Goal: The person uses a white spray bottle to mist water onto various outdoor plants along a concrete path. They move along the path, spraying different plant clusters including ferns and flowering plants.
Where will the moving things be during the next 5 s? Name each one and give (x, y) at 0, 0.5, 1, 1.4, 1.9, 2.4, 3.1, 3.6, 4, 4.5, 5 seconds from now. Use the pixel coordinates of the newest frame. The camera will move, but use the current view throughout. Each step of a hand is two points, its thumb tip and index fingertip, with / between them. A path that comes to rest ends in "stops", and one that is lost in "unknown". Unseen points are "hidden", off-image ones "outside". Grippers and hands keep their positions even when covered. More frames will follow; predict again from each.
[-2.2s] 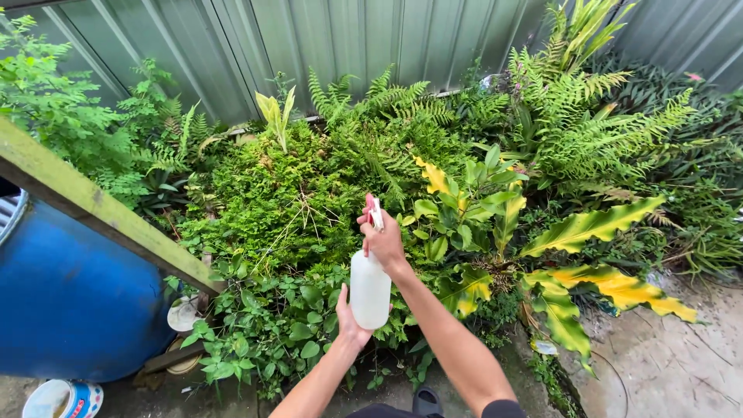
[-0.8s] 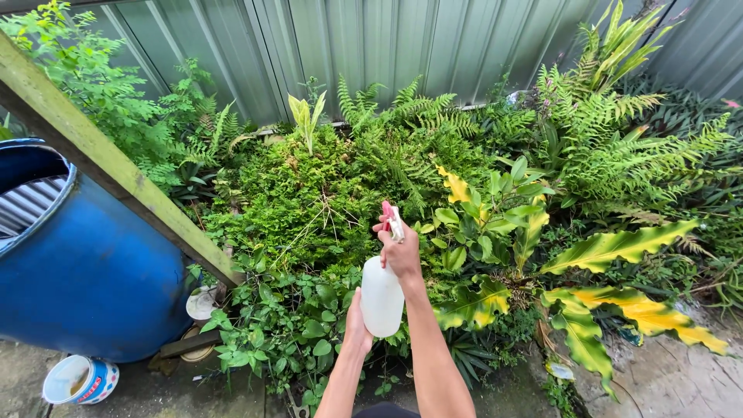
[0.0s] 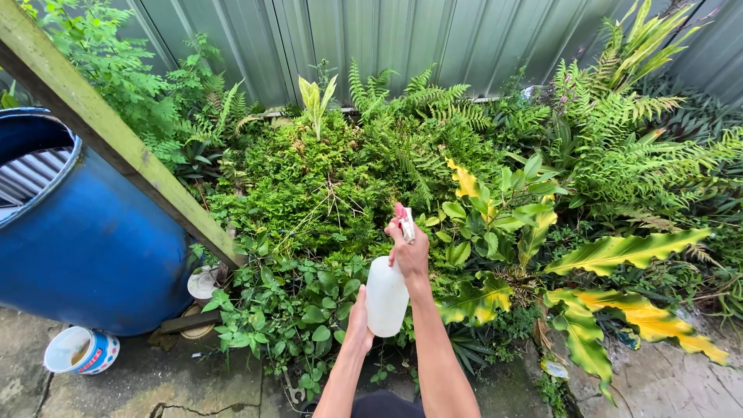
white spray bottle with red trigger: (388, 287) (388, 290) (385, 294) (386, 298) (383, 300) (385, 300) (382, 300) (385, 300) (387, 302) (390, 303) (399, 304)
left hand: (362, 287)/(383, 288) (362, 290)/(384, 292) (358, 294)/(381, 295) (361, 299)/(383, 301) (356, 300)/(375, 303) (358, 301)/(377, 304) (358, 301)/(376, 303) (360, 300)/(378, 303) (363, 302)/(381, 305) (364, 303)/(383, 307) (373, 305)/(391, 309)
right hand: (390, 226)/(387, 224) (391, 226)/(388, 226) (379, 233)/(382, 223) (385, 240)/(382, 234) (384, 241)/(379, 243) (388, 242)/(383, 243) (379, 243)/(375, 241) (382, 241)/(381, 240) (387, 243)/(383, 245) (390, 246)/(386, 251) (397, 248)/(393, 253)

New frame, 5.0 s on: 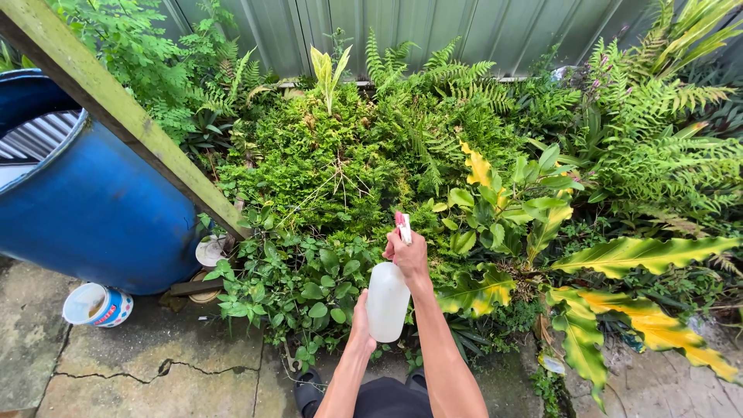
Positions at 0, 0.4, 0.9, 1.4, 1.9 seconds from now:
white spray bottle with red trigger: (389, 291) (392, 300) (363, 296) (368, 279) (367, 279)
left hand: (364, 290)/(383, 295) (369, 300)/(391, 304) (343, 294)/(364, 300) (347, 278)/(368, 282) (348, 281)/(371, 281)
right hand: (390, 236)/(386, 240) (384, 241)/(384, 234) (354, 239)/(358, 225) (360, 228)/(359, 229) (353, 225)/(353, 218)

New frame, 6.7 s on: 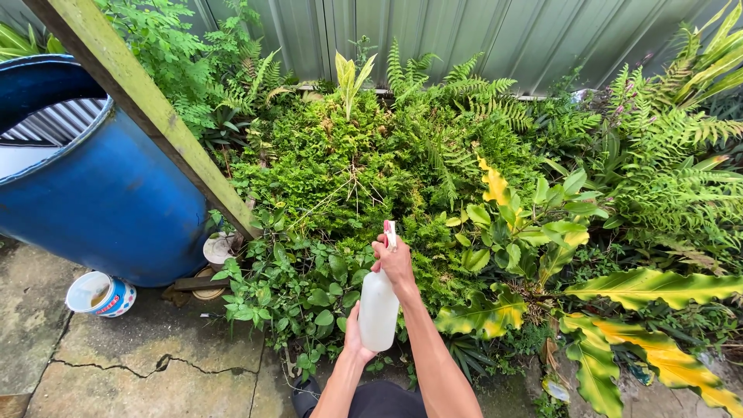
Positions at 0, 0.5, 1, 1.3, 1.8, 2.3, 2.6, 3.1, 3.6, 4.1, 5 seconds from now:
right hand: (375, 244)/(379, 241) (370, 240)/(378, 231) (364, 247)/(370, 234) (364, 250)/(370, 234) (365, 251)/(368, 242) (361, 256)/(365, 242) (359, 258)/(363, 246) (369, 257)/(368, 257) (363, 262)/(365, 254) (368, 266)/(368, 258) (369, 262)/(371, 266)

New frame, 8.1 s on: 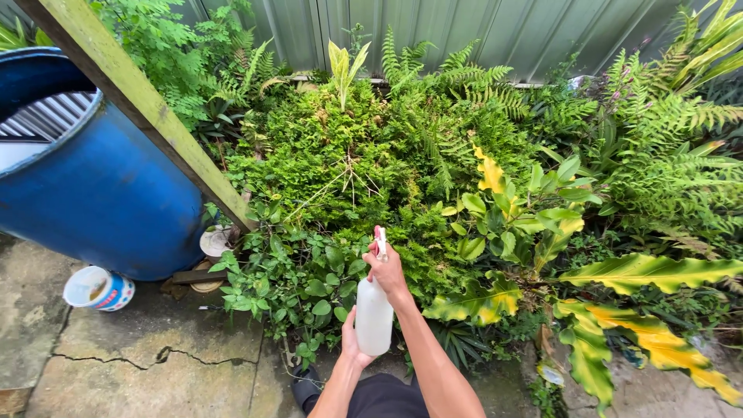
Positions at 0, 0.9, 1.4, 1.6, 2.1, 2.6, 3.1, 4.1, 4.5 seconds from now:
white spray bottle with red trigger: (375, 305) (374, 304) (371, 301) (370, 300) (365, 308) (364, 307) (323, 314) (302, 312) (327, 319)
left hand: (356, 305)/(378, 308) (357, 305)/(378, 308) (354, 301)/(375, 306) (353, 300)/(374, 306) (349, 307)/(371, 311) (347, 305)/(369, 308) (314, 311)/(334, 314) (288, 312)/(309, 313) (311, 319)/(332, 320)
right hand: (364, 255)/(369, 254) (364, 253)/(368, 252) (361, 251)/(365, 250) (361, 252)/(363, 254) (355, 255)/(358, 248) (353, 255)/(353, 253) (305, 269)/(316, 254) (292, 263)/(293, 264) (314, 266)/(317, 268)

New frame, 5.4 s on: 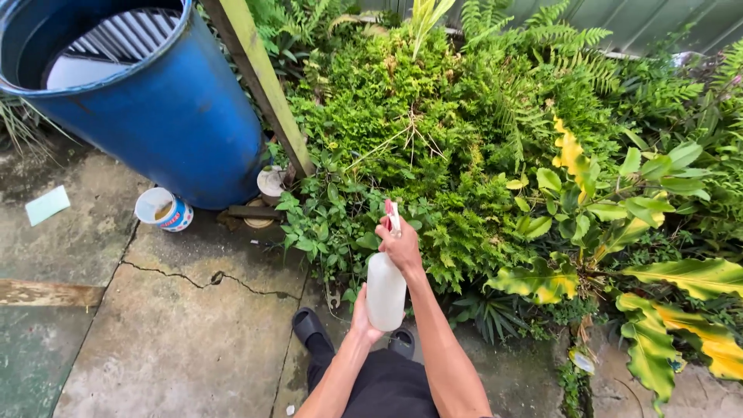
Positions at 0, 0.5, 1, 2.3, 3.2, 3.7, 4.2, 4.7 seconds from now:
white spray bottle with red trigger: (387, 281) (393, 283) (394, 286) (407, 284) (414, 268) (423, 268) (412, 287) (398, 275)
left hand: (368, 279)/(386, 283) (373, 285)/(390, 290) (373, 286)/(393, 293) (385, 279)/(403, 286) (392, 265)/(409, 270) (397, 266)/(413, 270) (390, 284)/(405, 286) (389, 274)/(383, 249)
right hand: (377, 227)/(379, 225) (388, 230)/(388, 231) (388, 234)/(388, 236) (403, 233)/(405, 232) (411, 208)/(411, 206) (419, 208)/(421, 202) (408, 232)/(407, 230) (396, 225)/(393, 218)

